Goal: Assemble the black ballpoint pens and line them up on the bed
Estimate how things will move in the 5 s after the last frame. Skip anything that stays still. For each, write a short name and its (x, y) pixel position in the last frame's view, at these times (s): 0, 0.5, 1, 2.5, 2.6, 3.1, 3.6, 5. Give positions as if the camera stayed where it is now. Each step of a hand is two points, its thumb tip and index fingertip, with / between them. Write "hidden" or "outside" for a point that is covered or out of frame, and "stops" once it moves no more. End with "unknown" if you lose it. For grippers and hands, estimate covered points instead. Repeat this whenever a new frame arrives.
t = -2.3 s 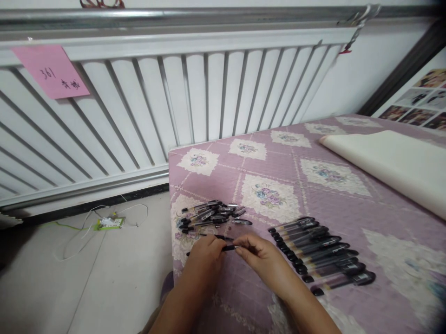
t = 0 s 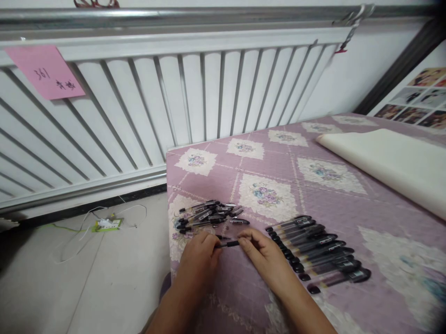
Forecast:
black ballpoint pen: (222, 246) (222, 245) (214, 233) (219, 239) (220, 239) (224, 242) (224, 241) (281, 241)
black pen cap: (240, 221) (240, 221) (238, 222) (248, 237) (251, 235) (238, 242) (240, 242) (305, 231)
left hand: (215, 247)/(220, 248) (215, 248)/(220, 247) (212, 239)/(216, 230) (213, 242)/(220, 236) (212, 242)/(219, 235) (217, 245)/(224, 241) (218, 246)/(223, 240) (232, 253)/(236, 244)
right hand: (239, 237)/(240, 245) (245, 232)/(241, 237) (238, 241)/(235, 231) (246, 234)/(243, 232) (249, 233)/(246, 231) (238, 241)/(234, 239) (242, 237)/(238, 236) (309, 227)/(304, 217)

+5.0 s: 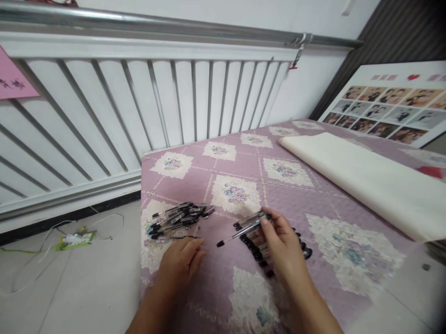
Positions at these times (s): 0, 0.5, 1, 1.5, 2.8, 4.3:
black ballpoint pen: (242, 232) (271, 235) hidden hidden hidden hidden
left hand: (200, 249)/(204, 240) (203, 250)/(206, 243) (194, 243)/(198, 235) (178, 239)/(182, 232) (183, 241)/(189, 241) (186, 241)/(191, 237)
right hand: (261, 217)/(260, 208) (289, 219)/(288, 211) (289, 217)/(290, 210) (213, 229)/(208, 227) (210, 228)/(206, 228) (203, 231)/(204, 231)

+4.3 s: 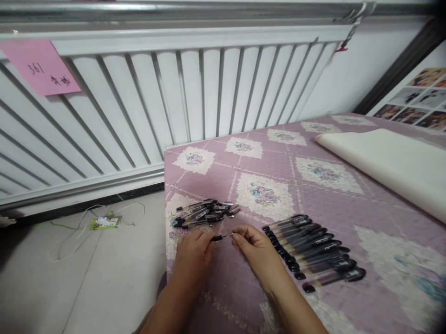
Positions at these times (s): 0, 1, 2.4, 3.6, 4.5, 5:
black ballpoint pen: (214, 238) (213, 241) (220, 246) (217, 244) stops
small silver pen tip: (232, 235) (226, 242) (234, 245) hidden hidden hidden
left hand: (212, 240)/(217, 237) (209, 243)/(217, 239) (216, 249)/(223, 238) (213, 245)/(217, 245) (209, 244)/(214, 244) (209, 246)/(214, 246)
right hand: (232, 233)/(231, 233) (229, 244)/(224, 241) (231, 248)/(223, 243) (234, 240)/(236, 253) (232, 242)/(233, 249) (230, 242)/(235, 254)

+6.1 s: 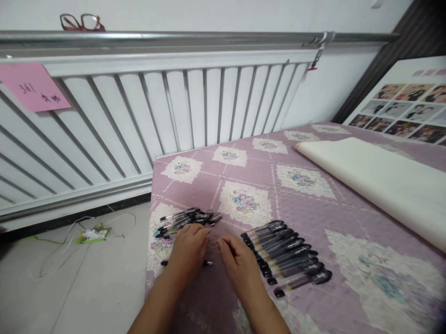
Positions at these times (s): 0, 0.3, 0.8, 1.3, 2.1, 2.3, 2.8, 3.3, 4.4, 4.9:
black ballpoint pen: (203, 263) (203, 263) (203, 263) (203, 263) (198, 250) (198, 250) (204, 257) (207, 255) (219, 256) (220, 251)
black pen cap: hidden (218, 218) (216, 227) (214, 246) (219, 244) (224, 242) (216, 253) (220, 252) (231, 250) (233, 243)
left hand: (204, 236)/(210, 230) (215, 216)/(213, 218) (214, 231)/(215, 229) (205, 240)/(205, 232) (191, 257)/(201, 251) (190, 257)/(200, 250) (201, 261)/(207, 253) (199, 257)/(205, 256) (207, 266)/(213, 257) (203, 260)/(209, 255)
right hand: (221, 239)/(216, 245) (232, 239)/(227, 247) (242, 245)/(237, 251) (219, 249)/(212, 242) (223, 241)/(220, 241) (227, 238)/(224, 240) (214, 250)/(210, 254) (218, 247)/(215, 251) (230, 244)/(228, 243) (247, 238)/(246, 229)

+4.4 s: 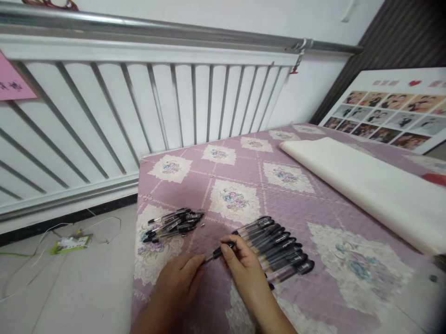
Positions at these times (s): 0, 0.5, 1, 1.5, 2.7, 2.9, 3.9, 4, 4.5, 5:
black ballpoint pen: (211, 257) (211, 251) (242, 222) (253, 227) hidden hidden hidden hidden hidden hidden
black pen cap: (223, 250) (225, 242) (259, 215) (269, 222) hidden hidden hidden hidden hidden hidden
bunch of capped black pens: (275, 250) (275, 250) (275, 250) (275, 250) (275, 252) (274, 252) (268, 254) (267, 254) (267, 255) (264, 256)
left hand: (199, 268)/(205, 258) (195, 262)/(201, 256) (236, 228)/(239, 229) (246, 236)/(248, 234) (261, 241)/(245, 218) (261, 243)/(250, 220) (263, 251)/(260, 231) (263, 251)/(260, 231) (259, 251)/(267, 239) (262, 254)/(268, 239)
right hand: (222, 243)/(220, 242) (239, 237)/(237, 227) (308, 230)/(299, 226) (327, 234)/(317, 230) (292, 232)/(283, 223) (296, 231)/(287, 222) (279, 230)/(272, 219) (279, 232)/(274, 221) (285, 236)/(278, 228) (281, 237)/(276, 224)

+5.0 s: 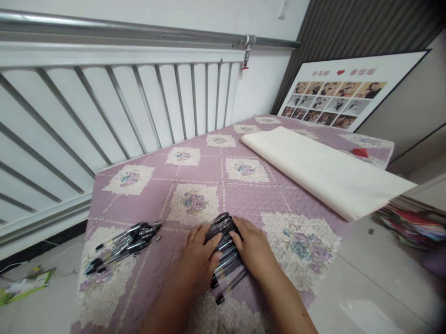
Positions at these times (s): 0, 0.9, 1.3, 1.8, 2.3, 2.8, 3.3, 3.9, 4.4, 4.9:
bunch of capped black pens: (225, 251) (223, 253) (217, 251) (234, 241) stops
left hand: (215, 253)/(221, 236) (211, 246)/(213, 229) (199, 236)/(203, 222) (118, 249)/(125, 242) (118, 255)/(124, 245) (128, 262)/(134, 258) (120, 262)/(128, 258) (129, 275)/(138, 272) (123, 270)/(131, 267) (119, 269)/(130, 265)
right hand: (232, 231)/(230, 218) (223, 230)/(221, 219) (207, 228)/(207, 217) (160, 242)/(154, 233) (156, 247)/(150, 234) (155, 240)/(148, 235) (142, 262)/(135, 265) (150, 259)/(145, 264) (146, 248)/(141, 247) (139, 254)/(138, 251)

